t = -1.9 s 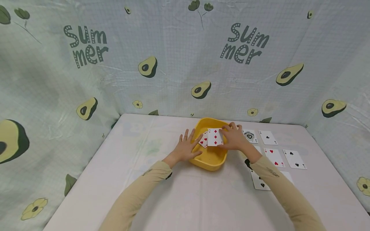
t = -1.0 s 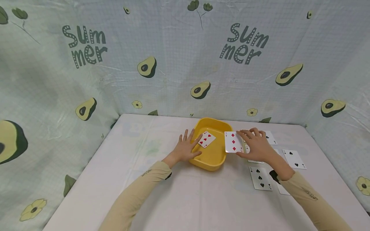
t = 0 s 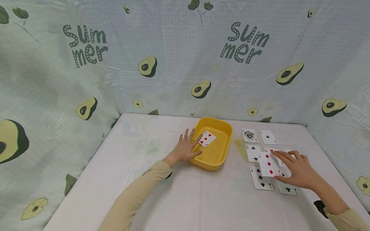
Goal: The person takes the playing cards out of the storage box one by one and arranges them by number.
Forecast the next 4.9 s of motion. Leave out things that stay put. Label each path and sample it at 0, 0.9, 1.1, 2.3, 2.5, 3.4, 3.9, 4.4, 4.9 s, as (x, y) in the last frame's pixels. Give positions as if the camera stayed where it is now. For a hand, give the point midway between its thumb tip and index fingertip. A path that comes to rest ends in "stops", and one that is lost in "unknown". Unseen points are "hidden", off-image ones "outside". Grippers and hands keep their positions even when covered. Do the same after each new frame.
three of diamonds playing card: (269, 164) (302, 181) (305, 182) (308, 186) stops
right hand: (270, 165) (300, 181) (303, 182) (307, 184) (306, 183) (278, 163) (257, 153) (236, 145) (220, 141)

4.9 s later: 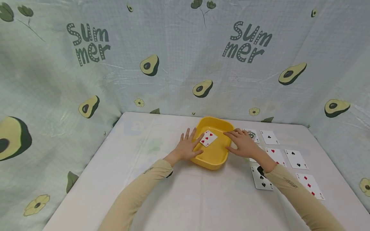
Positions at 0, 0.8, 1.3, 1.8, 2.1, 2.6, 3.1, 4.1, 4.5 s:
three of hearts playing card: (208, 138) (208, 138) (208, 138) (208, 138) (208, 139) (208, 139) (210, 139) (215, 136) (218, 138)
right hand: (222, 141) (209, 141) (206, 141) (204, 142) (204, 142) (207, 141) (209, 140) (216, 137) (220, 140)

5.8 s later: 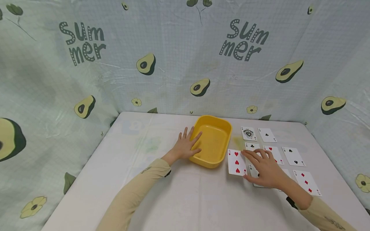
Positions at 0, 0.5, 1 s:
three of hearts playing card: (237, 162) (236, 172) (236, 173)
right hand: (240, 164) (238, 173) (238, 173)

